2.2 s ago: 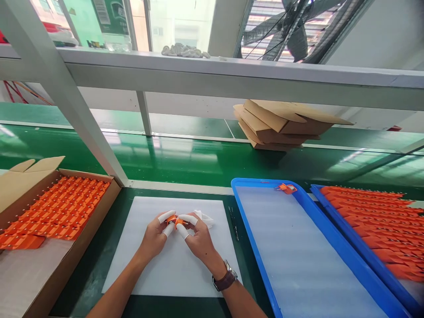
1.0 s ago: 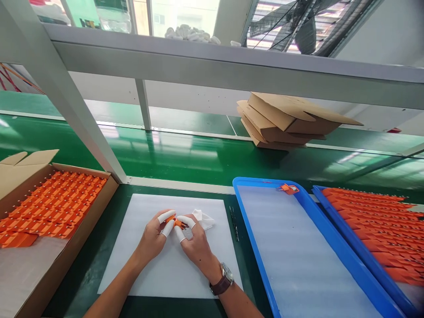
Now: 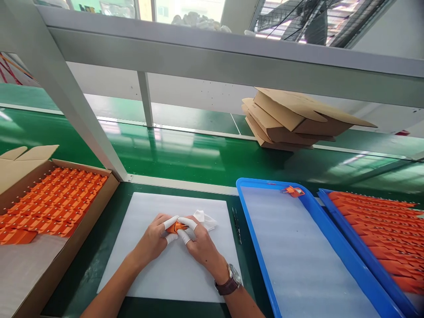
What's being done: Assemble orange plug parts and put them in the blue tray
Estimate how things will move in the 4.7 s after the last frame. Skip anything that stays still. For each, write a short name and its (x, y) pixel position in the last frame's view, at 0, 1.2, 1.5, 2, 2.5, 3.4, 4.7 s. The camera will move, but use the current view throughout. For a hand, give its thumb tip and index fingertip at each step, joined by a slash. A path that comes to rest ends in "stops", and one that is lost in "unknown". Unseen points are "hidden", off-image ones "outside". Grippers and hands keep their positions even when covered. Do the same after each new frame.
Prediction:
white wiping cloth: (205, 220) (205, 220) (205, 220) (205, 220) (205, 220) (198, 216) (184, 228)
left hand: (176, 231)/(183, 219) (176, 231)/(180, 220) (177, 231)/(180, 221) (176, 231)/(178, 218) (162, 211)/(170, 219) (172, 228)/(177, 212) (175, 228)/(177, 213)
right hand: (182, 231)/(176, 221) (183, 229)/(175, 225) (184, 229)/(175, 225) (185, 228)/(178, 222) (184, 230)/(179, 223) (202, 223)/(195, 214) (186, 228)/(180, 223)

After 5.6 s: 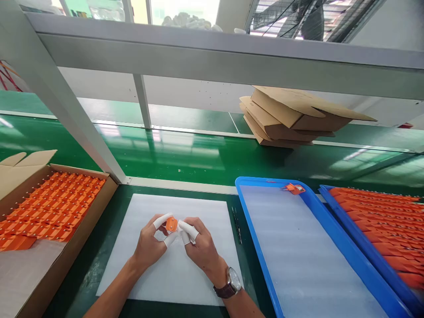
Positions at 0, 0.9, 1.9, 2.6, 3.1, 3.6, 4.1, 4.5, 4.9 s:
white wiping cloth: (183, 231) (185, 226) (184, 230) (182, 230) (180, 230) (181, 227) (176, 232) (187, 221) (183, 226)
left hand: (174, 230)/(176, 215) (173, 228)/(176, 212) (172, 232)/(178, 216) (173, 230)/(176, 213) (172, 227)/(173, 215) (172, 226)/(175, 215) (168, 223)/(171, 215) (175, 228)/(177, 215) (173, 233)/(179, 213)
right hand: (185, 232)/(178, 222) (189, 228)/(182, 220) (189, 231)/(180, 222) (187, 232)/(179, 224) (185, 231)/(177, 223) (188, 229)/(179, 220) (179, 235)/(171, 226) (190, 222)/(184, 218) (188, 226)/(178, 220)

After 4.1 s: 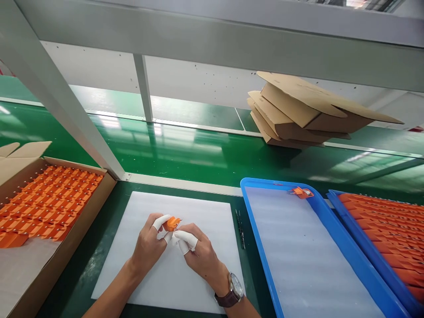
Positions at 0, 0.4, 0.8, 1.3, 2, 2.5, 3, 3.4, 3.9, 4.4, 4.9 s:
orange plug: (172, 224) (177, 228) (177, 227) (176, 227) (171, 226) (173, 228) (172, 228) (175, 235) (177, 234) stops
white wiping cloth: (178, 239) (189, 227) (185, 232) (184, 231) (183, 234) (183, 236) (186, 234) (186, 230) (186, 235) (190, 230) (188, 230)
left hand: (169, 226)/(172, 218) (176, 232)/(179, 219) (173, 236)/(180, 216) (170, 235)/(180, 216) (170, 229)/(176, 215) (170, 233)/(176, 216) (170, 232)/(176, 214) (170, 241)/(182, 220) (174, 242)/(177, 215) (172, 241)/(176, 214) (171, 234)/(178, 215)
right hand: (180, 240)/(172, 232) (192, 226)/(186, 222) (190, 231)/(180, 224) (189, 233)/(180, 223) (190, 238)/(179, 231) (189, 237)/(179, 231) (191, 238)/(182, 231) (191, 232)/(182, 225) (191, 239)/(178, 229) (197, 231)/(184, 223) (196, 234)/(183, 227)

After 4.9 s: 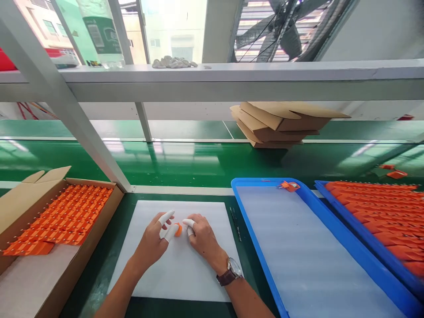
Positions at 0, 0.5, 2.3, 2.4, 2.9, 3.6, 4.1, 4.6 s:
orange plug: (178, 230) (126, 225) hidden hidden hidden hidden hidden hidden
white wiping cloth: (187, 227) (187, 225) (186, 224) (187, 225) (185, 230) (202, 233) (182, 233) (186, 231)
left hand: (172, 227)/(177, 212) (119, 232)/(128, 219) outside (59, 263)/(59, 247) (170, 237)/(179, 237) (166, 240)/(177, 237) (178, 229)/(185, 225) (183, 236)/(189, 224)
right hand: (196, 230)/(183, 224) (194, 229)/(183, 222) (193, 227)/(182, 218) (196, 229)/(183, 215) (197, 233)/(186, 222) (218, 242)/(208, 228) (191, 235)/(179, 224) (193, 234)/(185, 221)

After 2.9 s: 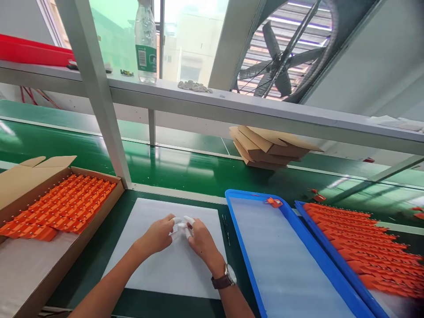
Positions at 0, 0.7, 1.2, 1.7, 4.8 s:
white wiping cloth: (182, 228) (199, 231) (181, 225) (187, 225) (212, 216)
left hand: (168, 232)/(176, 233) (162, 236)/(173, 235) (177, 225)/(183, 222) (183, 230)/(188, 221) (172, 235)/(181, 234)
right hand: (193, 231)/(184, 220) (211, 241)/(203, 227) (189, 231)/(179, 220) (191, 230)/(185, 218) unknown

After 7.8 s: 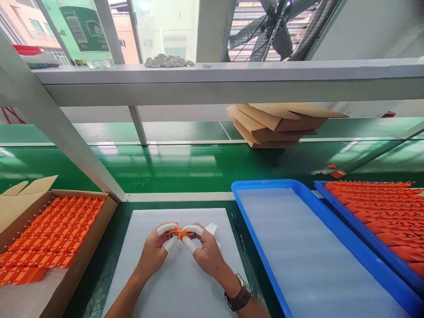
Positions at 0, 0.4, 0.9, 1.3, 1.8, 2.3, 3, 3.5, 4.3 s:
orange plug: (179, 233) (179, 231) (179, 232) (179, 236) (181, 236) (180, 239) stops
right hand: (185, 238)/(181, 231) (184, 240)/(181, 228) (181, 240)/(178, 233) (180, 240)/(177, 233) (185, 237)/(181, 230) (184, 241)/(178, 234) (185, 242)/(178, 236) (184, 241)/(179, 238) (184, 243)/(179, 241)

